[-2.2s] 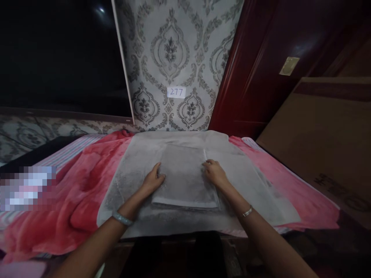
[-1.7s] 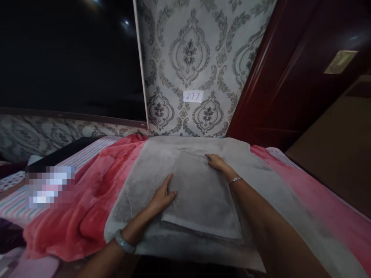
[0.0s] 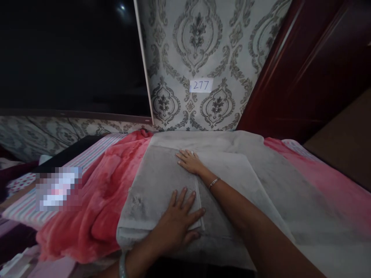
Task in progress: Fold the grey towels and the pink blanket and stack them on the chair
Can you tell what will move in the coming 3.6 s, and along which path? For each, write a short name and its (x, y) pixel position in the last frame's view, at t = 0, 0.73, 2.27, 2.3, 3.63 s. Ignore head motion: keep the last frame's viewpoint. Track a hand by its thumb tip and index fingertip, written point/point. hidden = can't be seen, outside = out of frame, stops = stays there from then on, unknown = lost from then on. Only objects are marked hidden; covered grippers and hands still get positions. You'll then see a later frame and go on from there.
small grey towel: (164, 185) (164, 185) (164, 185) (164, 185) (140, 199)
small grey towel: (235, 189) hidden (173, 193) stops
left hand: (196, 237)/(205, 210) (200, 198)/(199, 180) (158, 171)/(163, 161) (157, 171)/(161, 162) (144, 181)/(142, 178)

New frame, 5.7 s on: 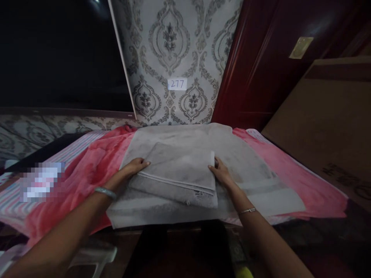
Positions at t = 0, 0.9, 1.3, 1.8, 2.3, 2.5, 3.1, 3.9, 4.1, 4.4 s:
small grey towel: (171, 190) (169, 192) (169, 192) (169, 192) (169, 192) (169, 192) (169, 192) (169, 192) (151, 192) (149, 183)
left hand: (151, 161)/(146, 164) (172, 160)/(171, 152) (163, 156)/(166, 151) (164, 156)/(167, 151) (165, 155)/(166, 148) (166, 155)/(166, 148) (162, 167)/(163, 157) (145, 169)/(144, 160) (144, 174)/(143, 165) (146, 162)/(146, 155)
right hand: (208, 166)/(211, 155) (182, 171)/(186, 159) (167, 160)/(168, 151) (199, 172)/(204, 163) (174, 156)/(177, 149) (184, 160)/(189, 151) (166, 168)/(166, 158) (161, 202)/(165, 176) (157, 202)/(161, 176) (162, 187)/(157, 170)

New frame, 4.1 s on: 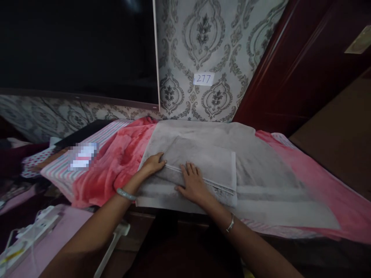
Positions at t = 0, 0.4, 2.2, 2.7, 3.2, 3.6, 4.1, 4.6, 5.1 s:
small grey towel: (173, 178) (174, 168) hidden hidden hidden hidden hidden hidden hidden
small grey towel: (198, 164) (197, 162) (190, 155) (192, 153) (189, 157) stops
left hand: (164, 161)/(163, 153) (168, 150)/(168, 144) unknown
right hand: (176, 188)/(180, 165) (181, 175)/(177, 159) (213, 144)/(206, 146) (214, 150)/(209, 141) (211, 166)/(209, 158) (206, 161)/(206, 150) (189, 172)/(187, 160) (197, 181)/(189, 169) (193, 156)/(189, 147)

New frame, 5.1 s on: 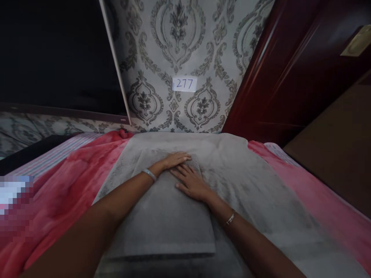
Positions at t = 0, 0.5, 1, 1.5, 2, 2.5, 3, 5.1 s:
small grey towel: (165, 197) (165, 197) (165, 197) (165, 197) (165, 197) (165, 197) (163, 203) (179, 192)
left hand: (187, 160)/(191, 161) (186, 164)/(191, 159) (157, 175)/(164, 167) (170, 170)/(175, 167) (192, 167)/(196, 162) (172, 172)/(174, 159) (121, 229)/(124, 216) (140, 179)/(132, 165)
right hand: (173, 189)/(169, 174) outside/(159, 251) (132, 234)/(127, 211) (164, 238)/(157, 211) (177, 222)/(169, 200) (192, 264)/(181, 237) (192, 254)/(191, 226) unknown

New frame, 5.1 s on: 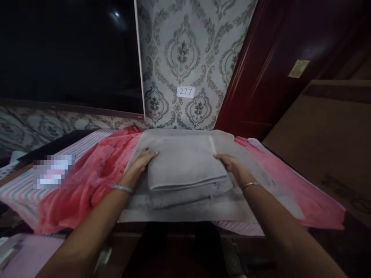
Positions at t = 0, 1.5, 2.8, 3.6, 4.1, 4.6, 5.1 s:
small grey towel: (185, 195) (187, 202) (177, 196) hidden hidden hidden hidden
small grey towel: (184, 162) (187, 172) (189, 172) (201, 146) (242, 190) outside hidden
left hand: (159, 151)/(151, 145) (178, 181)/(177, 168) (160, 180)/(157, 166) (174, 155)/(173, 150) (222, 155)/(218, 150) outside outside

